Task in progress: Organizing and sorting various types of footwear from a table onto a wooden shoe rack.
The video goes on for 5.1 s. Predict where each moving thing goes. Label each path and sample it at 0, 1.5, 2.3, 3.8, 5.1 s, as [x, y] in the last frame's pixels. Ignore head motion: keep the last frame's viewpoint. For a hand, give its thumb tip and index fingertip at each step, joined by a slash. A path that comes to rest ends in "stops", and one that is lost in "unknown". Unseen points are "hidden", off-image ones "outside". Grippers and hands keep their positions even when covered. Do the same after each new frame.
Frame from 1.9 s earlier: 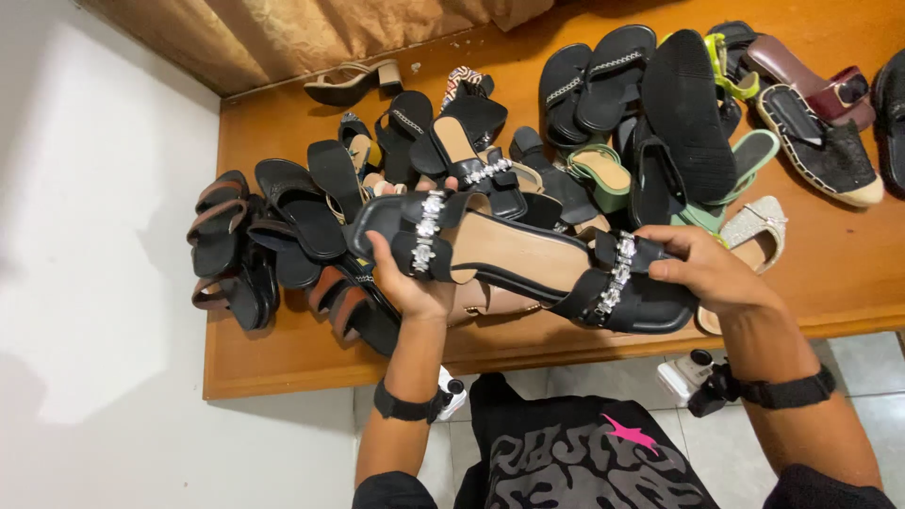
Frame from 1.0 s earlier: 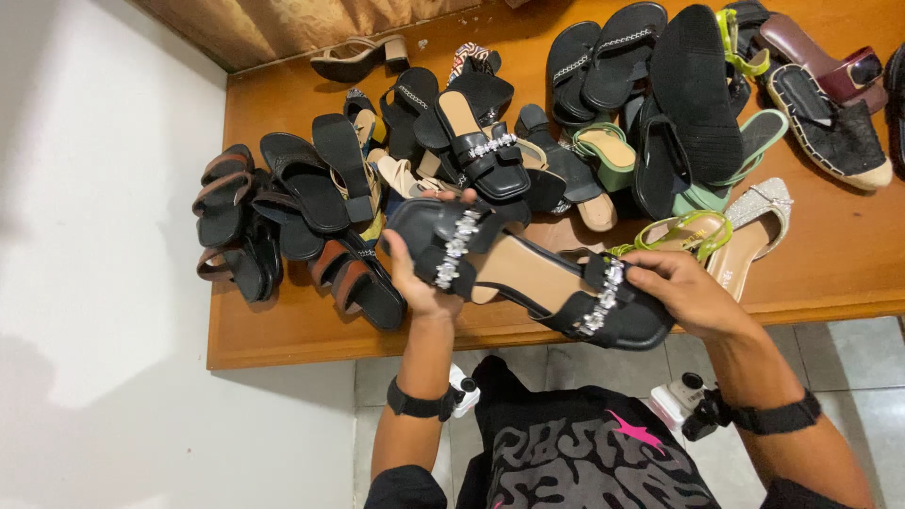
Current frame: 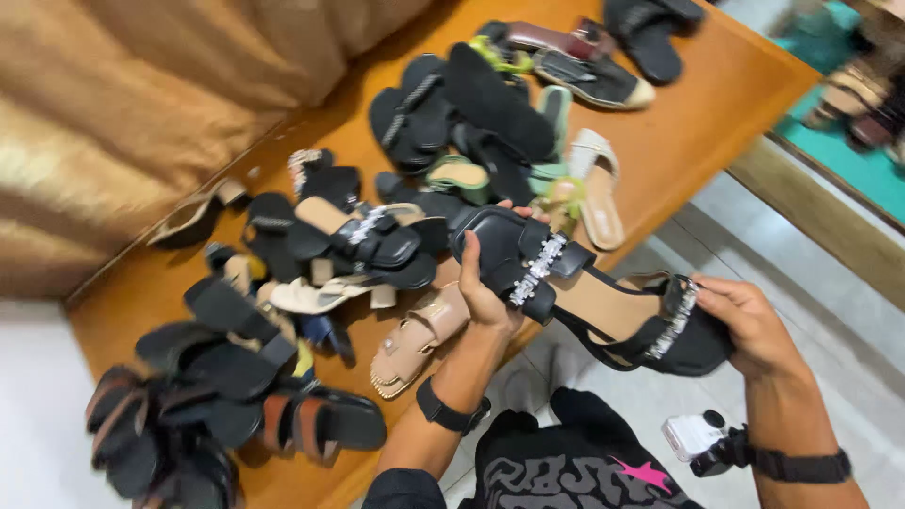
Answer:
black rhinestone slide sandal: [537, 269] outside outside outside outside
black rhinestone slide sandal: [643, 322] outside outside outside outside
left hand: [464, 233]/[505, 204] outside outside outside outside
right hand: [702, 295]/[678, 292] outside outside outside outside

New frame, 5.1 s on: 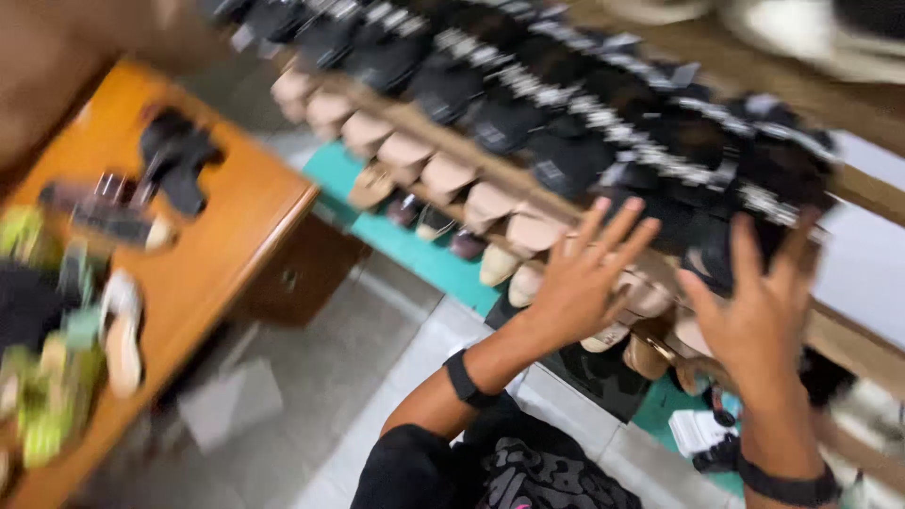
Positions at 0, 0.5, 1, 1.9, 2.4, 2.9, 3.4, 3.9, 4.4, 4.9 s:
left hand: [624, 297]/[648, 222] [357, 417]/[339, 392] outside outside outside outside outside outside outside outside

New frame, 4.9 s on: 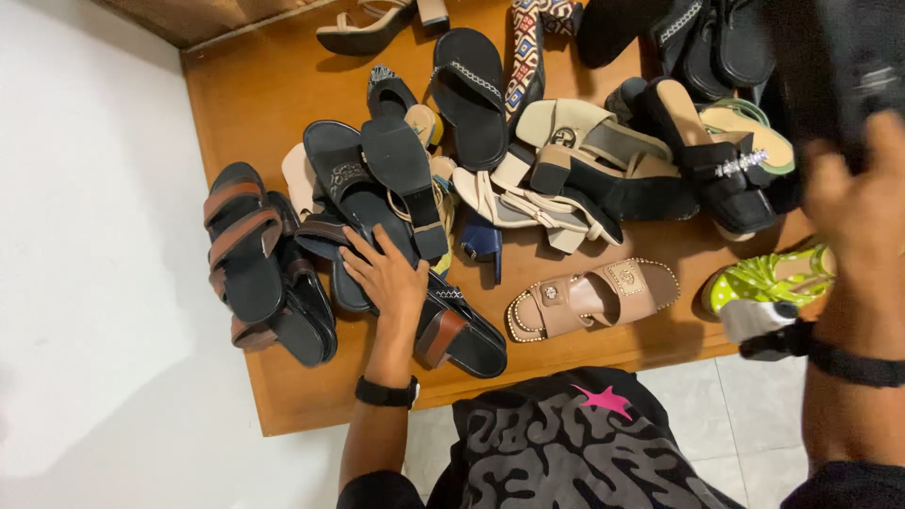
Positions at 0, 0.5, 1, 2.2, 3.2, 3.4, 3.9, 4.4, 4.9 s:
black flip-flop with white zigzag strap: [841, 71] [797, 75] [699, 91] [713, 109] stops
black slide with patterned band: [356, 191] [357, 189] [267, 198] [273, 126] stops
black sandal with dark brown straps: [337, 252] [337, 252] [337, 252] [337, 190] [347, 204] stops
pale pink block-heel mule: [298, 177] [298, 177] [298, 177] hidden [323, 215] [321, 219] [349, 273] [379, 316] [534, 321]
left hand: [424, 262]/[376, 224] [409, 258]/[374, 230] [327, 233]/[282, 228] [333, 225]/[314, 222] [371, 251]/[335, 226] [364, 247]/[330, 237] [339, 296]/[317, 291] [339, 370]/[318, 348] [461, 383]/[458, 335]
right hand: [805, 160]/[822, 161] [823, 169]/[825, 140] [683, 164]/[691, 143] [576, 225]/[569, 207] [557, 247]/[547, 226] [573, 240]/[564, 218] [572, 241]/[562, 218] [571, 285]/[564, 260] [600, 356]/[565, 294]

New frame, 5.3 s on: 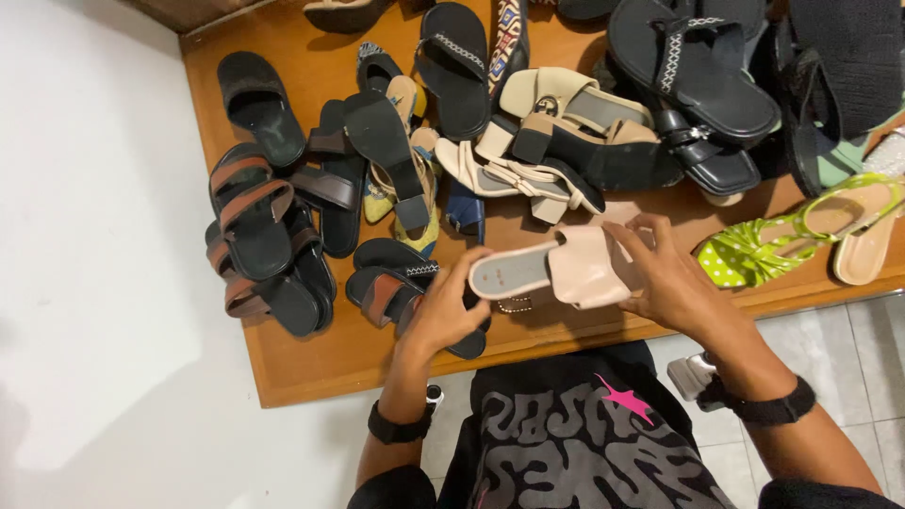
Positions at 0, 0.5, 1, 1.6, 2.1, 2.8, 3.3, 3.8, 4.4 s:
black flip-flop with white zigzag strap: [693, 68] [693, 68] [693, 68] [693, 68] [693, 68] [683, 67] [689, 71] [602, 85] [631, 56]
pale pink block-heel mule: [554, 269] [538, 245] [529, 265] [527, 252] stops
lime polka-dot sandal: [792, 233] [792, 233] [771, 244] [778, 251] [799, 235] stops
white sparkly pointed flat mule: [870, 219] [870, 219] [870, 219] [870, 219] [894, 211] outside stops
large black flip-flop with woven strap: [855, 64] [855, 64] [855, 64] [855, 64] [855, 64] outside outside outside outside
left hand: [485, 301]/[486, 249] [520, 283]/[507, 237] [627, 263]/[620, 229] [710, 172]/[684, 143] [737, 151]/[688, 116] [682, 126]/[662, 131] [651, 124]/[647, 127] [576, 139]/[575, 144] [656, 118]/[627, 110]
right hand: [624, 312]/[607, 229] [676, 282]/[672, 232] [845, 285]/[838, 251] outside outside outside outside outside [845, 78]/[837, 40]

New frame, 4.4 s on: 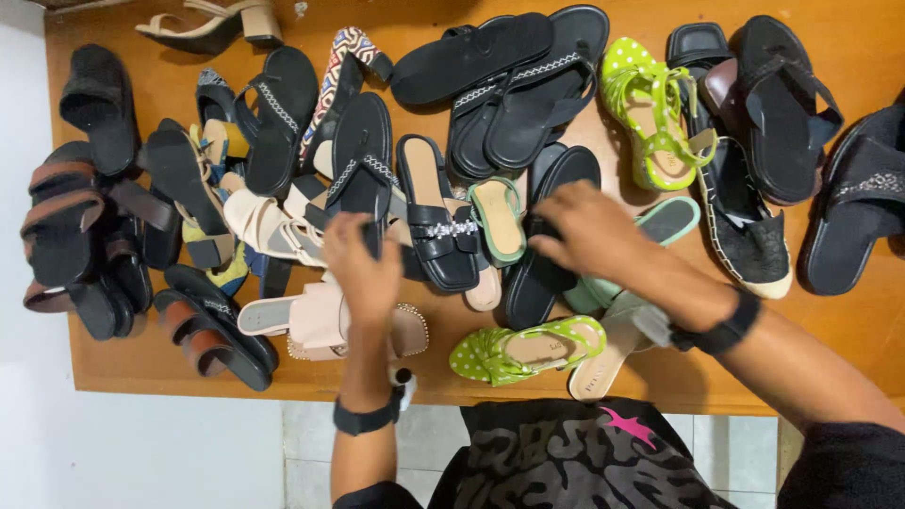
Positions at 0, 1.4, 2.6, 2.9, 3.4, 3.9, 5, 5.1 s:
mint green block-heel sandal: [498, 219] [643, 193] [655, 223] stops
black flip-flop with dark woven strap: [549, 240] [549, 240] [722, 238] [825, 247] [696, 238] [694, 246] stops
black espadrille mule with cream toe: [744, 219] [744, 219] [744, 219] [744, 219] [744, 219] [744, 219] [776, 264] [776, 262]
left hand: [389, 235]/[366, 222] [424, 234]/[412, 223] [438, 279]/[432, 280] [467, 292]/[460, 292] [479, 292]/[472, 289] [475, 292]/[471, 286] [491, 285]/[487, 281] [489, 283]/[485, 278]
right hand: [539, 243]/[543, 206] [649, 288]/[640, 260] [741, 212]/[736, 214] [860, 214]/[841, 215] [716, 261]/[702, 238] [806, 270]/[804, 248] [785, 309]/[816, 288] [774, 297]/[823, 268]

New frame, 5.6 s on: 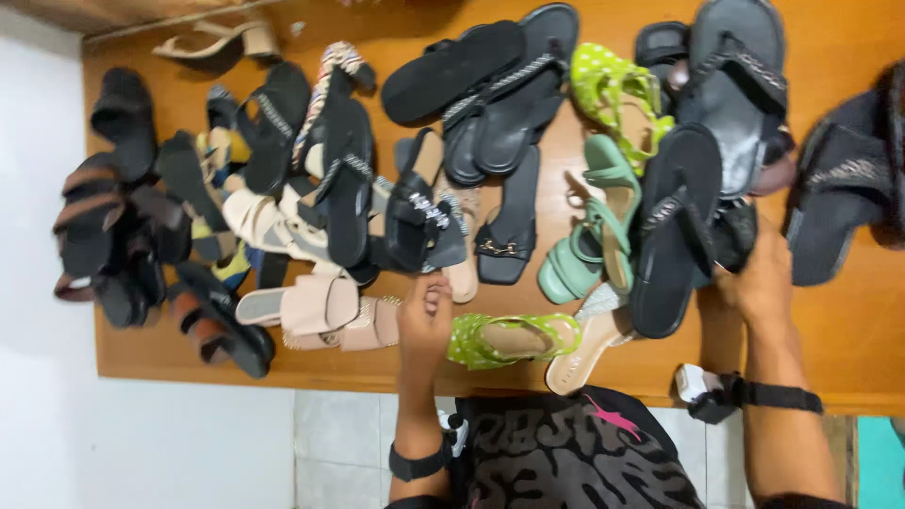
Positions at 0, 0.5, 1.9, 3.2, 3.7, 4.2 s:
black espadrille mule with cream toe: [733, 233] [747, 239] [831, 337] [818, 455] outside outside
left hand: [442, 289]/[443, 283] [433, 309]/[431, 304] [541, 393]/[543, 387] outside/[873, 492] outside outside
right hand: [716, 265]/[755, 209] [720, 282]/[760, 246] [768, 408]/[891, 417] outside/[838, 506] outside outside

